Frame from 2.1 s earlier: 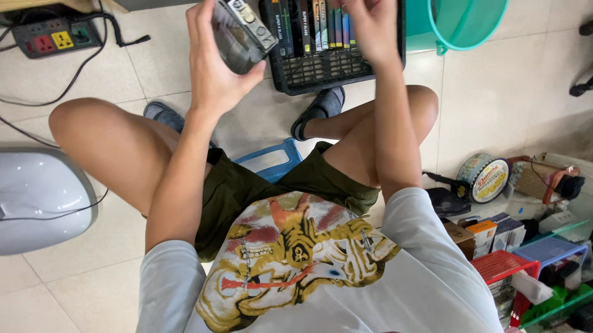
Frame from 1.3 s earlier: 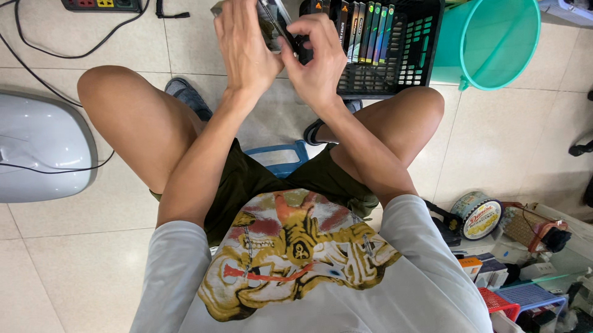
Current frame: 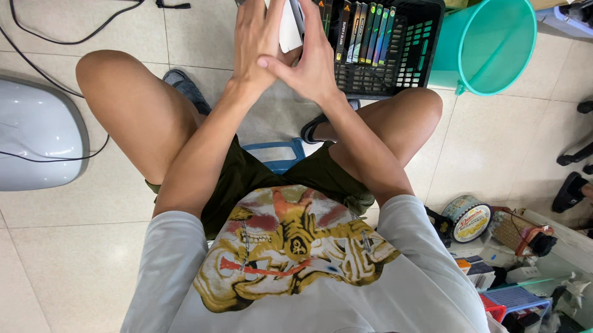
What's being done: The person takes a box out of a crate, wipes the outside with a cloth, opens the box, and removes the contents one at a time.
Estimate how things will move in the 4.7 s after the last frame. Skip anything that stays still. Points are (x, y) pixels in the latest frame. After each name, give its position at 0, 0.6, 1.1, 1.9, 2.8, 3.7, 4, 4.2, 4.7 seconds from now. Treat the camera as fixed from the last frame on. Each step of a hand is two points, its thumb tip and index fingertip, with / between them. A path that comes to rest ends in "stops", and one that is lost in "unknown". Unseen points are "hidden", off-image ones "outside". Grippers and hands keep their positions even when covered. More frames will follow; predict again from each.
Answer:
anti-static screen protector box: (287, 23) (272, 6) (270, 6) (278, 13) (282, 29) (275, 18) outside outside outside
left hand: (296, 42)/outside (302, 19)/outside (291, 28)/outside (307, 47)/outside (310, 72)/outside (319, 58)/outside (314, 24)/outside (321, 39)/outside (299, 36)/outside
right hand: (259, 61)/outside (277, 44)/outside (291, 32)/(288, 17) (289, 58)/outside (294, 71)/(300, 12) (314, 3)/outside outside outside (325, 5)/outside

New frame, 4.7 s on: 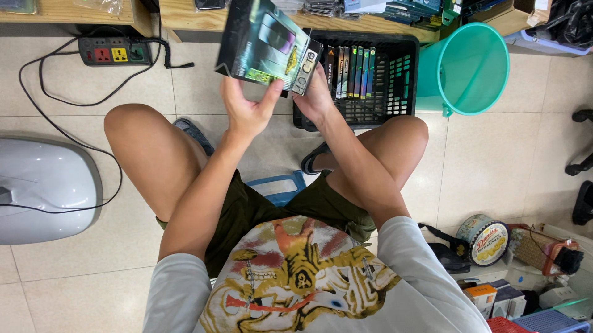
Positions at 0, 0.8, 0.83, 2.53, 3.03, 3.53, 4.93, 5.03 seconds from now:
anti-static screen protector box: (269, 48) (221, 38) (223, 38) (321, 102) (327, 115) (320, 113) stops
stack of white sleeves: hidden (343, 41) (344, 41) (423, 64) (418, 67) (351, 55) (276, 49) (273, 52)
left hand: (281, 82)/(246, 49) (194, 36)/(213, 33) (197, 36)/(216, 34) (324, 108)/(324, 110) (325, 107)/(322, 119) (269, 47)/(280, 51) (243, 37)/(246, 14) (241, 39)/(255, 20)
right hand: (304, 55)/(294, 47) (368, 43)/(372, 24) (371, 42)/(374, 24) (438, 47)/(446, 41) (435, 49)/(443, 44) (371, 43)/(386, 28) (296, 30)/(297, 21) (289, 34)/(290, 25)

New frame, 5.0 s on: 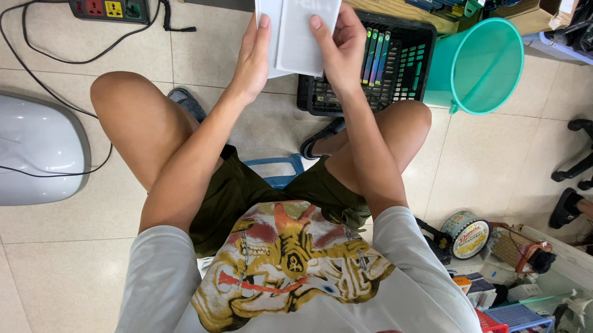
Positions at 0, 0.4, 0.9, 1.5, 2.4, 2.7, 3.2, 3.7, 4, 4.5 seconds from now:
stack of white sleeves: (296, 35) (284, 37) (299, 32) (302, 36) (296, 37) (279, 34) (287, 36) (280, 26) (269, 32) (296, 37)
left hand: (265, 18)/outside (268, 15)/(268, 1) (263, 15)/(264, 2) (279, 19)/(281, 6) (267, 11)/outside (267, 18)/(269, 3) (259, 9)/(268, 2) (262, 13)/(274, 3) (238, 7)/outside (274, 7)/(282, 13)
right hand: (317, 18)/(318, 7) (306, 25)/(297, 23) (335, 22)/(342, 6) (321, 24)/(325, 14) (330, 16)/(325, 12) (294, 36)/(305, 2) (299, 32)/(303, 23) (292, 40)/(292, 25) (273, 63)/(274, 40) (318, 28)/(312, 19)

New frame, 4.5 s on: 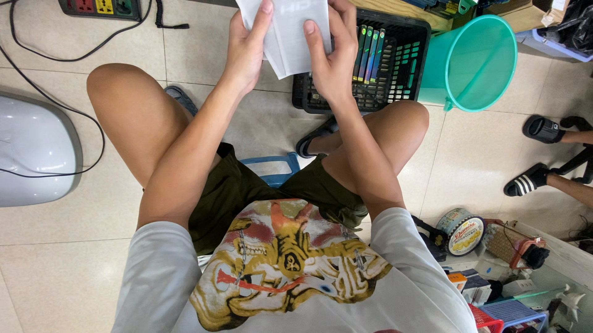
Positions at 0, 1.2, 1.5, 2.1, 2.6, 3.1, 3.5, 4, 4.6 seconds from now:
stack of white sleeves: (290, 33) (290, 39) (278, 29) (277, 29) (261, 20) (285, 38) (278, 52) (275, 40) (276, 42)
left hand: (267, 2)/(276, 9) (277, 16)/outside (293, 28)/(260, 2) (313, 57)/outside (295, 21)/outside (302, 32)/outside (293, 36)/(259, 9) (293, 29)/(262, 7) (295, 35)/(266, 12)
right hand: (311, 24)/(306, 14) (302, 32)/(304, 21) (284, 46)/(291, 38) (293, 27)/(271, 30) (281, 56)/(279, 24) (290, 58)/(296, 61) (328, 34)/(300, 33) (361, 61)/(384, 59) (348, 59)/(372, 59)

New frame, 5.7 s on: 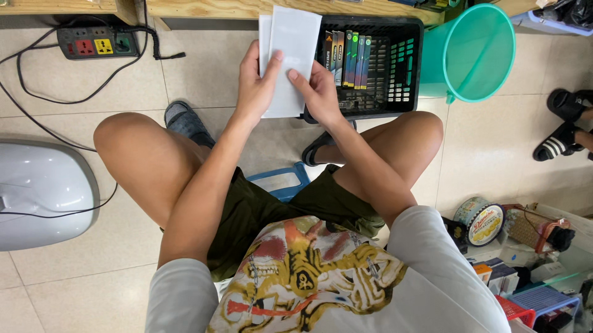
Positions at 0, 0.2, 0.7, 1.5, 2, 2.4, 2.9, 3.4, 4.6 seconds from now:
stack of white sleeves: (287, 63) (302, 49) (324, 64) (320, 55) stops
single white sleeve: hidden hidden hidden (270, 54) (276, 58) (268, 61) (290, 100) (296, 109) (277, 78)
black Pro-Flexi screen protector: hidden hidden hidden hidden (273, 5) (265, 6) (325, 50) (341, 41) (311, 53)
left hand: (280, 51)/(279, 47) (271, 53)/(253, 33) (281, 62)/(270, 46) (270, 34)/(274, 33) (278, 41)/(277, 54) (271, 38)/(270, 46) (305, 87)/(303, 93) (308, 97)/(313, 98) (279, 54)/(287, 65)
right hand: (291, 72)/(287, 59) (307, 52)/(307, 42) (326, 65)/(328, 64) (284, 59)/(274, 56) (272, 94)/(277, 113) (287, 95)/(281, 90) (344, 30)/(336, 34) (359, 57)/(323, 23) (339, 42)/(293, 38)

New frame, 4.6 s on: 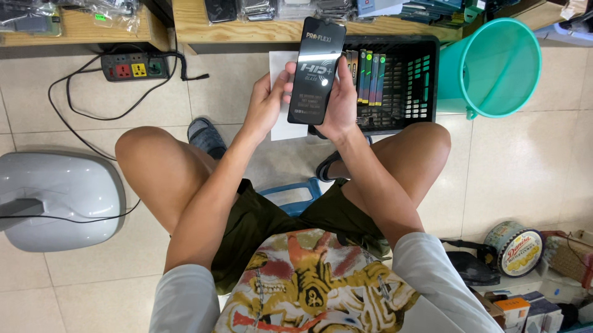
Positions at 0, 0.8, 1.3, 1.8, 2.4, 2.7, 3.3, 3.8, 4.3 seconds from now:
single white sleeve: (284, 95) (282, 99) (275, 94) (279, 102) (284, 105) (286, 109) (284, 101) (269, 78) (287, 81)
black Pro-Flexi screen protector: (316, 71) (316, 79) (304, 85) (305, 92) (308, 96) (311, 101) (305, 90) (293, 68) (298, 60)
left hand: (286, 73)/(294, 84) (279, 73)/(293, 83) (279, 73)/(287, 90) (288, 78)/(286, 100) (297, 81)/(290, 106) (301, 86)/(292, 110) (292, 80)/(285, 102) (276, 54)/(278, 74) (275, 64)/(291, 73)
right hand: (343, 61)/(299, 57) (340, 65)/(302, 67) (323, 71)/(312, 68) (306, 80)/(332, 40) (310, 76)/(330, 40) (318, 61)/(320, 52) (328, 55)/(327, 37) (297, 73)/(289, 81) (296, 79)/(300, 46)

